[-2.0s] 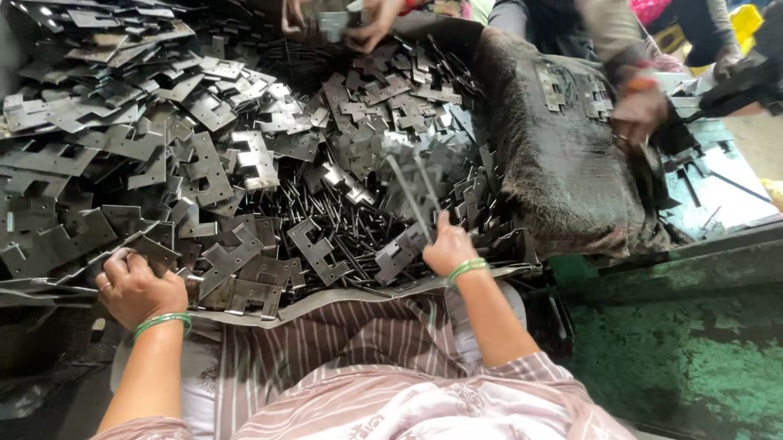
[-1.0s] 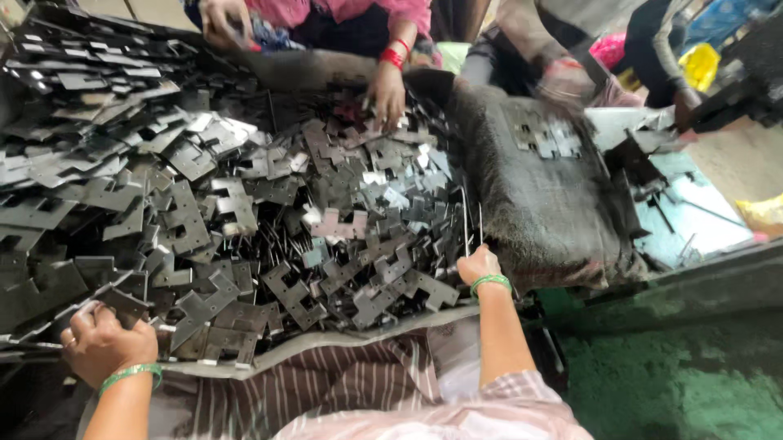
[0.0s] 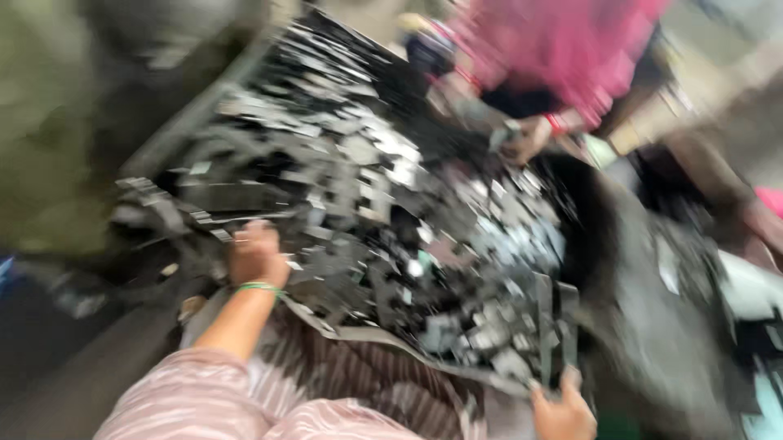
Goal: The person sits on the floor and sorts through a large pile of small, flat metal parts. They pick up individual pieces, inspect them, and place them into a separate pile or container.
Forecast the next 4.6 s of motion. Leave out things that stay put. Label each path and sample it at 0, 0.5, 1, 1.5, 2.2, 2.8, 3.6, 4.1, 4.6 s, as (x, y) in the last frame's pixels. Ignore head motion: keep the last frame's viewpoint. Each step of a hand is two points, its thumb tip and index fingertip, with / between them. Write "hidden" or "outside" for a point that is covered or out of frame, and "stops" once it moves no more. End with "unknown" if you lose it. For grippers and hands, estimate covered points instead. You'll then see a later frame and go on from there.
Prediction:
U-shaped metal tongs: (557, 336) (419, 262) (263, 178) stops
notched steel hinge leaf: hidden hidden (418, 313) (441, 267) (483, 330) (483, 334) (488, 319) (480, 302) (525, 308)
notched steel hinge leaf: hidden hidden hidden (304, 257) (393, 267) (405, 244) (391, 209) (401, 294) (518, 307)
left hand: (272, 249)/(270, 235) (277, 251)/(274, 236) (274, 249)/(272, 229) (297, 260)/(296, 256) (378, 270)/(384, 263) (391, 246)/(389, 241) (387, 214)/(384, 206) (397, 277)/(410, 274) (414, 308)/(402, 270)
right hand: (526, 380)/(563, 360) (331, 230)/(357, 177) (410, 321)/(418, 302) (437, 302)/(433, 267) (488, 338)/(498, 310) (487, 351)/(491, 337) (494, 343)/(500, 325) (472, 339)/(475, 313) (526, 327)/(527, 316)

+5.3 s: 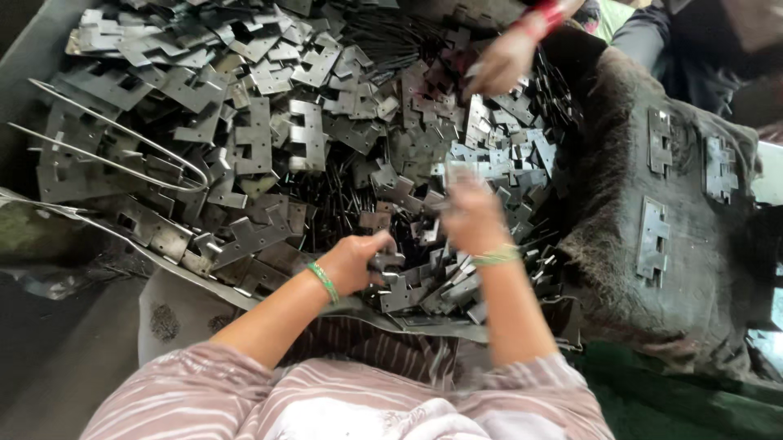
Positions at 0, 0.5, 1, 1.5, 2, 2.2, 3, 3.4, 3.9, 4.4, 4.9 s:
notched steel hinge leaf: (455, 181) (454, 171) (527, 236) (492, 260) (494, 272) (489, 277) (461, 267) (447, 271) (631, 221) (630, 248) (630, 248)
notched steel hinge leaf: (385, 260) (342, 192) (355, 203) (365, 210) (348, 184) (374, 215) (374, 274) (439, 271) (623, 219) (619, 245) (619, 245)
notched steel hinge leaf: hidden hidden hidden hidden hidden hidden hidden hidden hidden (370, 211) (477, 251)
notched steel hinge leaf: hidden hidden hidden hidden hidden hidden hidden hidden (285, 222) (290, 229) (273, 201)
left hand: (381, 274)/(391, 243) (348, 204)/(360, 191) (353, 197)/(362, 190) (363, 201)/(377, 195) (351, 192)/(363, 176) (392, 218)/(399, 204) (392, 242)/(403, 231) (409, 277)/(398, 228) (269, 232)/(295, 195) (284, 231)/(303, 215) (298, 236)/(308, 179)
right hand: (452, 200)/(448, 176) (476, 173)/(467, 157) (556, 222)/(548, 212) (527, 229)/(506, 224) (522, 250)/(511, 239) (514, 258)/(505, 247) (461, 276)/(474, 238) (475, 283)/(468, 252) (614, 235)/(634, 208) (368, 239)/(363, 195) (501, 256)/(509, 242)

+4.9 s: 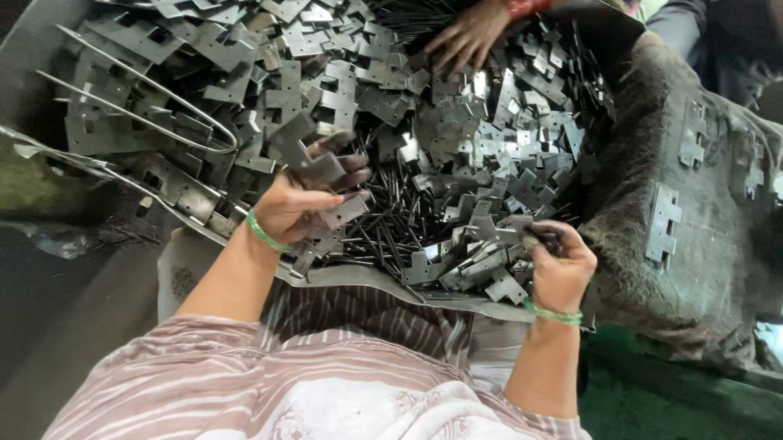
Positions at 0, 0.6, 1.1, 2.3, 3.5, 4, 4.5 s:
notched steel hinge leaf: (508, 230) (531, 263) (441, 278) (679, 242) (679, 242) hidden hidden
notched steel hinge leaf: (312, 165) (395, 204) (386, 258) (666, 239) (666, 239) hidden hidden
notched steel hinge leaf: hidden hidden hidden (542, 225) (541, 271) (475, 248) (490, 246)
notched steel hinge leaf: hidden hidden hidden (350, 212) (377, 247) (389, 248) (483, 244)
left hand: (329, 205)/(341, 149) (386, 209)/(390, 192) (399, 239)/(420, 228) (354, 211)/(345, 206) (384, 257)/(392, 257) (393, 224)/(409, 222) (392, 238)/(379, 210)
right hand: (525, 240)/(534, 227) (542, 254)/(540, 243) (461, 287)/(440, 271) (545, 226)/(556, 212) (567, 267)/(568, 260) (472, 251)/(482, 217) (507, 252)/(496, 222)

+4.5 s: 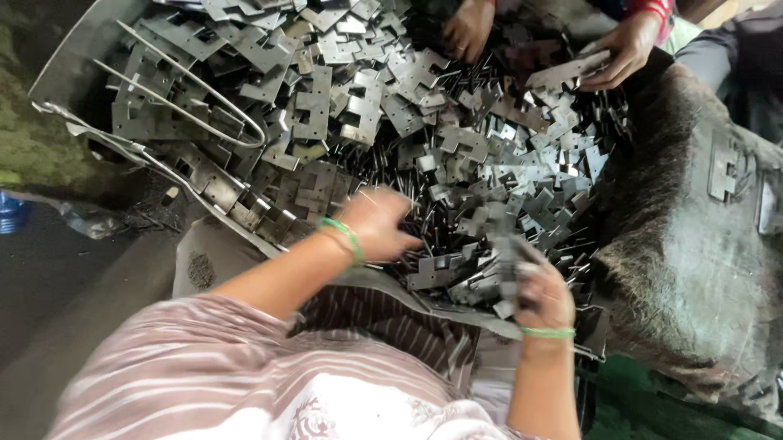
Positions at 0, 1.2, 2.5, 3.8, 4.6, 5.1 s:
notched steel hinge leaf: (508, 257) (689, 268) hidden hidden hidden hidden
notched steel hinge leaf: (500, 254) (676, 263) hidden hidden hidden hidden
notched steel hinge leaf: hidden (452, 259) (624, 229) (700, 256) stops
notched steel hinge leaf: hidden (399, 181) (614, 226) (686, 253) stops
notched steel hinge leaf: hidden hidden hidden (480, 203) (533, 234) (419, 254)
notched steel hinge leaf: hidden hidden hidden (364, 222) (305, 171) (405, 235)
left hand: (411, 243)/(401, 215) (406, 204)/(413, 187) (349, 240)/(353, 229) (372, 230)/(373, 224) (316, 150)/(333, 152) (420, 218)/(426, 224)
right hand: (524, 266)/(514, 236) (456, 264)/(455, 242) (614, 271)/(620, 257) (491, 212)/(492, 182) (544, 245)/(549, 229) (429, 270)/(432, 236)

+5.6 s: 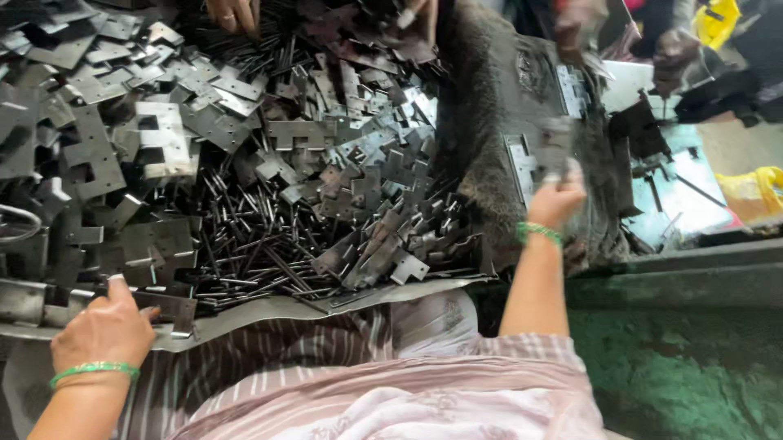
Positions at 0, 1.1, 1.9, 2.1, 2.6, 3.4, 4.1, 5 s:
notched steel hinge leaf: (562, 149) (550, 190) (550, 190) (550, 190) hidden hidden hidden hidden
notched steel hinge leaf: (552, 147) (540, 189) (540, 189) (540, 189) hidden hidden hidden hidden
notched steel hinge leaf: hidden (384, 207) (389, 245) (393, 248) (391, 249) (332, 260) (454, 176) (538, 186)
notched steel hinge leaf: hidden (177, 206) (232, 283) (244, 268) (257, 271) (172, 257) (444, 176) (528, 185)
left hand: (158, 310)/(114, 295) (235, 211)/(230, 201) (254, 284)/(263, 270) (248, 276)/(265, 244) (278, 271)/(283, 259) (196, 228)/(201, 219) (171, 240)/(165, 220) (39, 154)/(52, 153)
right hand: (550, 179)/(557, 159) (402, 194)/(405, 187) (404, 218)/(392, 218) (407, 219)/(395, 220) (407, 227)/(396, 228) (345, 261)/(339, 226) (466, 208)/(468, 178) (389, 189)/(385, 169)

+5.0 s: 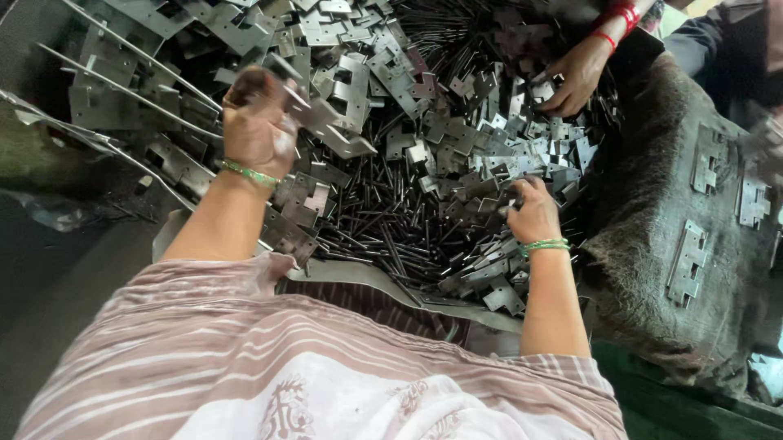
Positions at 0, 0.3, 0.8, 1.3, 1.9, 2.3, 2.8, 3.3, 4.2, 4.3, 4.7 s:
notched steel hinge leaf: (504, 199) (494, 231) (559, 233) (485, 260) (479, 267) (412, 244) (701, 221) (679, 246) stops
notched steel hinge leaf: (312, 112) (355, 179) (378, 212) (391, 231) (378, 233) (398, 232) (694, 217) (667, 241) stops
notched steel hinge leaf: hidden hidden hidden hidden hidden hidden hidden (450, 221) (504, 271) (528, 269) (438, 234)
notched steel hinge leaf: hidden hidden hidden hidden hidden hidden (295, 183) (306, 142) (375, 209) (350, 176) (379, 238)
left hand: (278, 78)/(282, 80) (375, 175)/(386, 158) (369, 216)/(381, 184) (383, 227)/(390, 220) (392, 220)/(409, 219) (432, 246)/(414, 232) (303, 213)/(276, 149) (328, 154)/(317, 132) (356, 212)/(373, 202) (366, 191)/(366, 183) (379, 207)/(405, 209)
right hand: (508, 205)/(512, 185) (514, 233)/(515, 223) (557, 280)/(572, 269) (471, 279)/(474, 256) (471, 282)/(466, 275) (422, 273)/(423, 237) (671, 253)/(703, 225) (447, 264)/(426, 237) (525, 275)/(539, 254) (540, 275)/(558, 252) (442, 268)/(445, 242)

